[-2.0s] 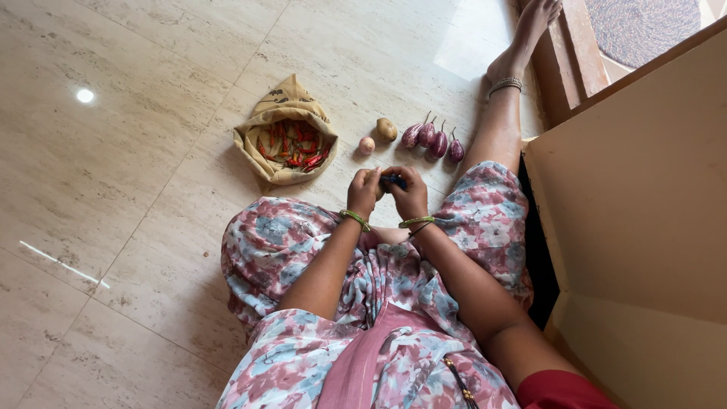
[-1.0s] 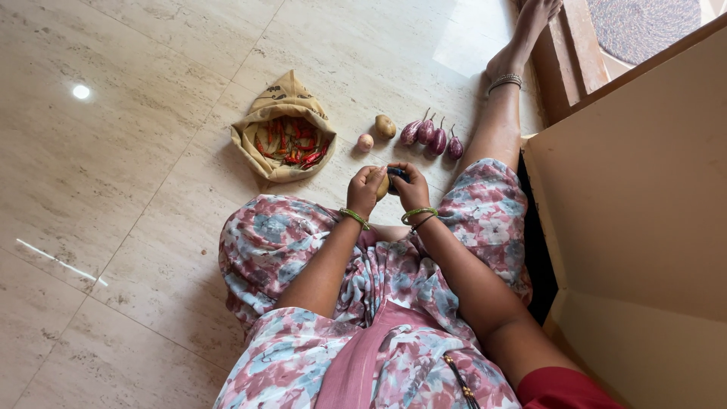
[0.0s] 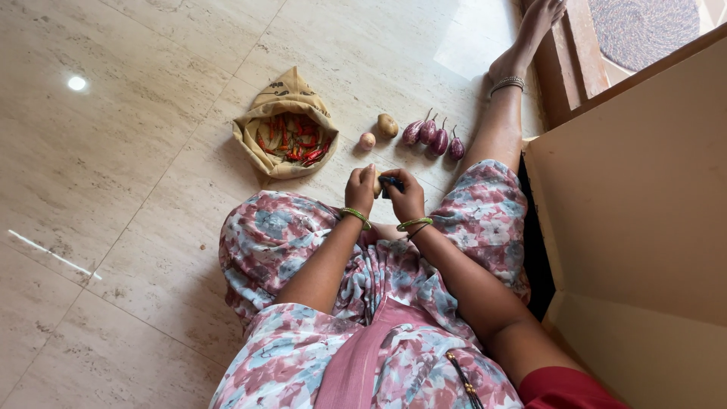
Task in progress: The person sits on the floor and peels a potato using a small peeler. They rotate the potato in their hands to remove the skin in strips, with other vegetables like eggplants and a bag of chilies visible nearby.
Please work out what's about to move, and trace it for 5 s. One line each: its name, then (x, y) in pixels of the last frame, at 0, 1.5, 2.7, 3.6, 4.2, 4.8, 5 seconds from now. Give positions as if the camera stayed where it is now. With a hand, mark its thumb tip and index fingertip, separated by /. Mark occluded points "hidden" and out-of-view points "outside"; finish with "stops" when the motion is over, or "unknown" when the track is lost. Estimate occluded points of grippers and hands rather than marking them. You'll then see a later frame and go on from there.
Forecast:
left hand: (372, 164)/(372, 172) (376, 165)/(379, 175) (381, 167)/(378, 173) (382, 166)/(380, 172) (388, 169)/(373, 167) (375, 164)/(365, 169) (373, 164)/(382, 166)
right hand: (386, 183)/(385, 176) (392, 178)/(391, 170) (391, 176)/(391, 169) (393, 175)/(387, 176) (393, 175)/(378, 192) (397, 171)/(388, 175) (394, 172)/(398, 165)

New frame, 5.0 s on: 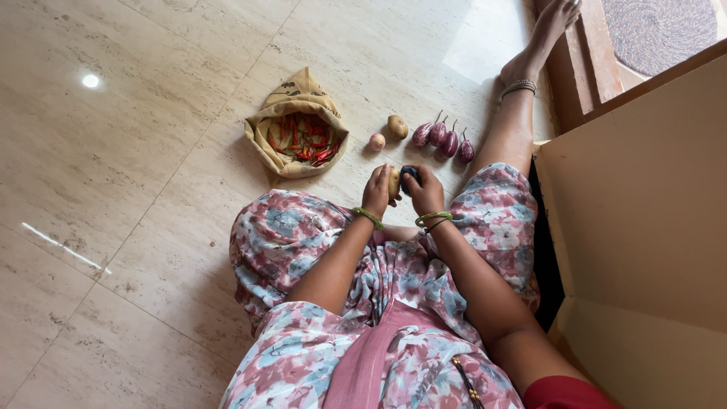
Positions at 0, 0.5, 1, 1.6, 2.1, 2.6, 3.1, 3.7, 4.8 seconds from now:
left hand: (385, 167)/(394, 169) (394, 170)/(391, 155) (395, 168)/(393, 162) (403, 180)/(403, 172) (406, 185)/(405, 174) (403, 189)/(396, 169) (393, 176)/(381, 164) (397, 177)/(387, 165) (403, 181)/(401, 172)

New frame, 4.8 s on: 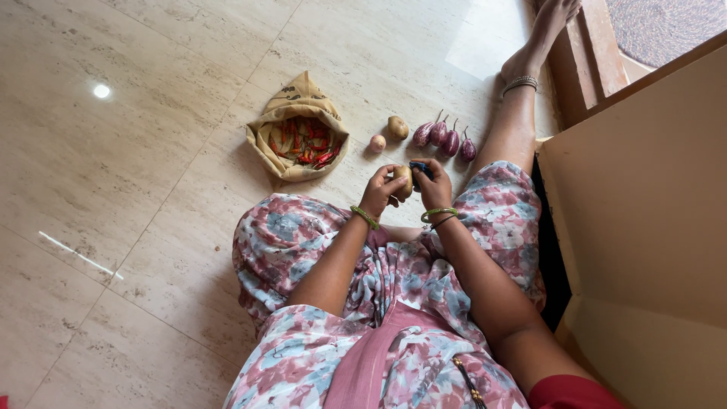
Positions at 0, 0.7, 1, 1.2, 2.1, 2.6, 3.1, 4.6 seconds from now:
brown potato: (402, 181) (406, 184) (379, 170) (385, 176) (396, 181) (386, 180) (376, 174) (394, 184)
small dark blue peeler: (418, 169) (412, 169) (396, 179) (402, 179) (408, 175) (402, 180) (393, 180) (406, 184)
left hand: (403, 178)/(401, 170) (407, 184)/(404, 172) (383, 167)/(376, 158) (389, 170)/(386, 163) (401, 176)/(397, 170) (391, 174)/(387, 171) (381, 167)/(376, 167) (401, 176)/(396, 179)
right hand: (415, 169)/(414, 164) (416, 166)/(413, 161) (395, 180)/(396, 174) (400, 177)/(400, 171) (408, 171)/(409, 166) (398, 176)/(401, 171) (392, 180)/(393, 173) (403, 174)/(404, 170)

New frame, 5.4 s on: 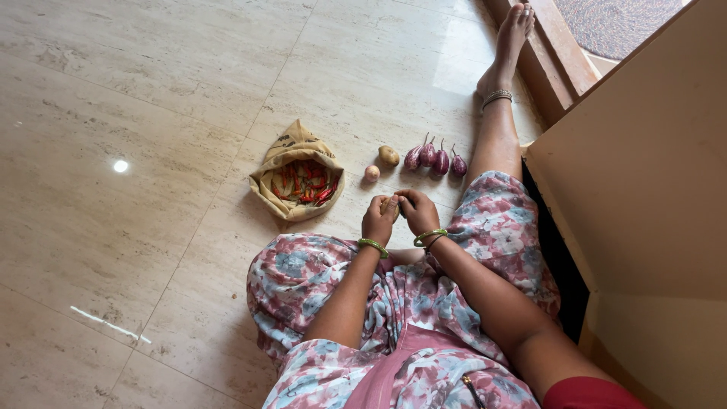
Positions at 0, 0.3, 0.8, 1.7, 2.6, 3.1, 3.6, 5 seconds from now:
brown potato: (390, 208) (382, 205) (373, 206) (391, 209) (386, 215) (371, 208) (381, 208) (389, 197)
left hand: (396, 197)/(389, 202) (390, 193)/(387, 203) (379, 191)/(379, 202) (390, 195)/(393, 204) (385, 197)/(387, 204) (373, 195)/(373, 200) (384, 197)/(384, 203) (393, 200)/(384, 189)
right hand: (401, 198)/(399, 195) (396, 202)/(395, 195) (389, 208)/(389, 202) (399, 195)/(396, 192) (396, 203)/(393, 198) (372, 224)/(380, 192) (384, 207)/(382, 196) (397, 196)/(398, 182)

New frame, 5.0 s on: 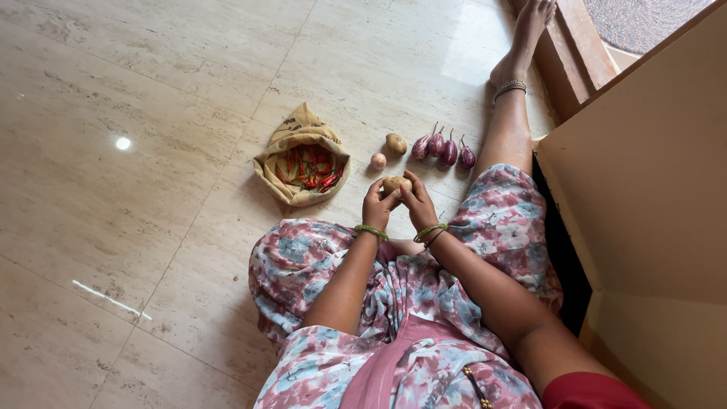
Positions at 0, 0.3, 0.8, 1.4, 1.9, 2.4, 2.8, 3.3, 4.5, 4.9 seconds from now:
left hand: (398, 190)/(389, 178) (395, 190)/(381, 179) (391, 189)/(375, 176) (395, 192)/(381, 176) (391, 188)/(375, 175) (394, 191)/(378, 176) (396, 192)/(377, 177) (397, 189)/(379, 178) (392, 187)/(391, 180) (388, 185)/(389, 178)
right hand: (402, 186)/(404, 171) (398, 191)/(405, 174) (395, 193)/(400, 178) (401, 189)/(403, 178) (402, 187)/(399, 177) (405, 188)/(400, 180) (403, 188)/(400, 177) (403, 185)/(402, 173) (385, 197)/(394, 169) (383, 197)/(395, 166)

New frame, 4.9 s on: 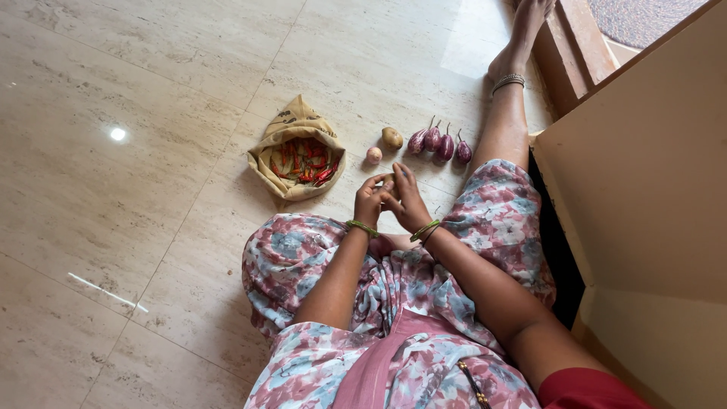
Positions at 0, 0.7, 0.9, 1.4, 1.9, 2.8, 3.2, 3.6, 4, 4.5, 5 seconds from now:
brown potato: (389, 185) (391, 180) (396, 185) (392, 183) (377, 180) (402, 188) (383, 184) (402, 189) (382, 185) (391, 186) (404, 190)
left hand: (389, 182)/(389, 176) (392, 183)/(390, 172) (397, 186)/(397, 177) (393, 182)/(391, 177) (378, 177)/(369, 175) (401, 190)/(400, 183) (385, 182)/(375, 176) (403, 194)/(402, 182) (382, 179)/(376, 173) (393, 186)/(388, 179) (405, 194)/(404, 184)
right hand: (383, 194)/(396, 164) (388, 189)/(398, 163) (398, 181)/(401, 161) (389, 188)/(399, 162) (374, 203)/(388, 169) (405, 182)/(406, 164) (385, 198)/(396, 171) (403, 184)/(407, 165) (381, 205)/(393, 174) (392, 192)/(396, 168) (408, 178)/(402, 167)

